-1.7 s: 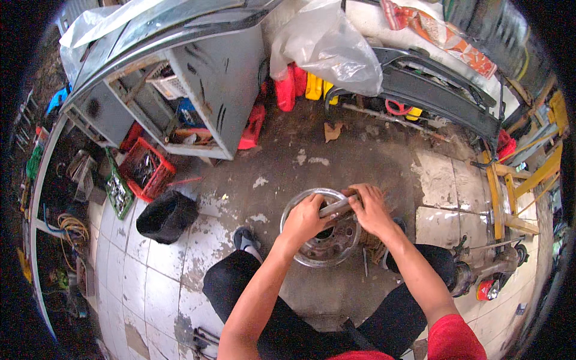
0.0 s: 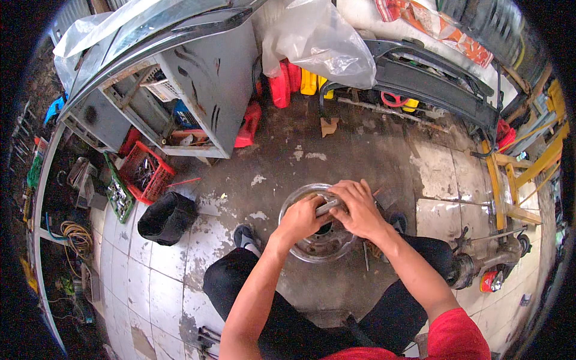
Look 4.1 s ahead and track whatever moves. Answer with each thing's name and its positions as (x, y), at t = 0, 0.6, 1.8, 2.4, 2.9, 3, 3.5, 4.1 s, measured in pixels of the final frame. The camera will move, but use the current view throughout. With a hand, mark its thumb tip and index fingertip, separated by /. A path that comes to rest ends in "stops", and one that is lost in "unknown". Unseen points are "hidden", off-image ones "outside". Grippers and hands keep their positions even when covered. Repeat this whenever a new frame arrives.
small piece of brown sandpaper: hidden hidden hidden (338, 195) (334, 195) (344, 191) (333, 190) (351, 181)
left hand: (330, 214)/(325, 200) (329, 209)/(325, 197) (329, 210)/(323, 198) (324, 208)/(323, 195) (319, 206)/(314, 196) stops

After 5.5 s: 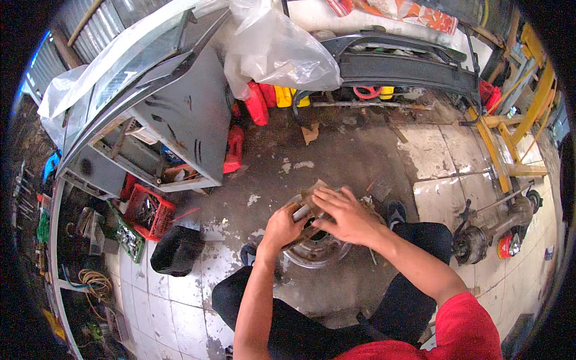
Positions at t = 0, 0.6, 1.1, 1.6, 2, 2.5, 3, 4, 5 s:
round metal brake disc: (305, 219) (304, 218) (307, 216) (302, 220) (303, 221) (310, 217) (307, 219) (312, 220) (316, 214)
small piece of brown sandpaper: (313, 193) (316, 194) (325, 198) (312, 205) (314, 210) (328, 199) (319, 207) (318, 200) (334, 196)
left hand: (308, 217)/(302, 207) (309, 215)/(302, 206) (308, 217)/(301, 203) (309, 215)/(302, 202) (308, 217)/(304, 205) (308, 219)/(301, 204) (311, 216)/(308, 196) (310, 218)/(308, 195) (309, 215)/(306, 204)
right hand: (316, 220)/(319, 193) (315, 222)/(317, 192) (317, 216)/(320, 184) (310, 226)/(313, 190) (308, 230)/(312, 194) (315, 211)/(323, 189) (311, 213)/(321, 196) (318, 200)/(322, 198) (335, 202)/(334, 189)

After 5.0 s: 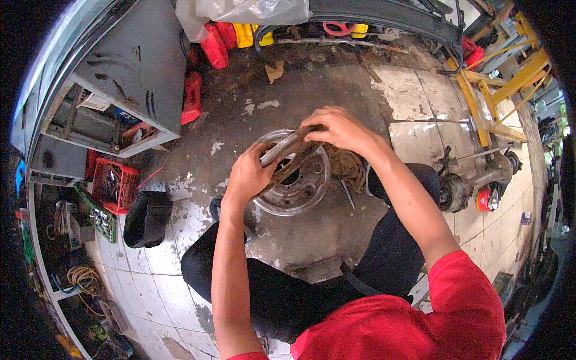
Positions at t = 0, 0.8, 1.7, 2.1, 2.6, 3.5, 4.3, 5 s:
small piece of brown sandpaper: (304, 134) (293, 136) (307, 134) (306, 130) (302, 134) (301, 130) (304, 127) (297, 136)
right hand: (306, 141)/(304, 127) (290, 143)/(281, 128) (304, 131)/(300, 124) (299, 132)/(300, 127) (295, 133)/(293, 127) (286, 143)/(291, 123) (297, 129)/(299, 124) (293, 136)/(293, 134)

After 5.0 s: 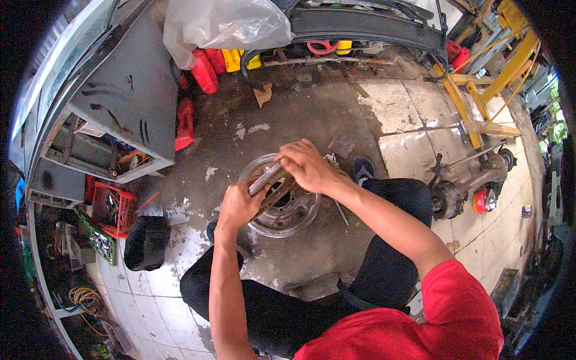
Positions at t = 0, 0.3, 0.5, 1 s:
small piece of brown sandpaper: (283, 161) (283, 161) (284, 162) (295, 157)
left hand: (266, 188)/(259, 181) (259, 193)/(253, 181) (256, 192)/(250, 178) (270, 188)/(260, 169)
right hand: (278, 162)/(280, 159) (290, 147)/(287, 156) (278, 160)/(278, 156) (291, 153)/(288, 159)

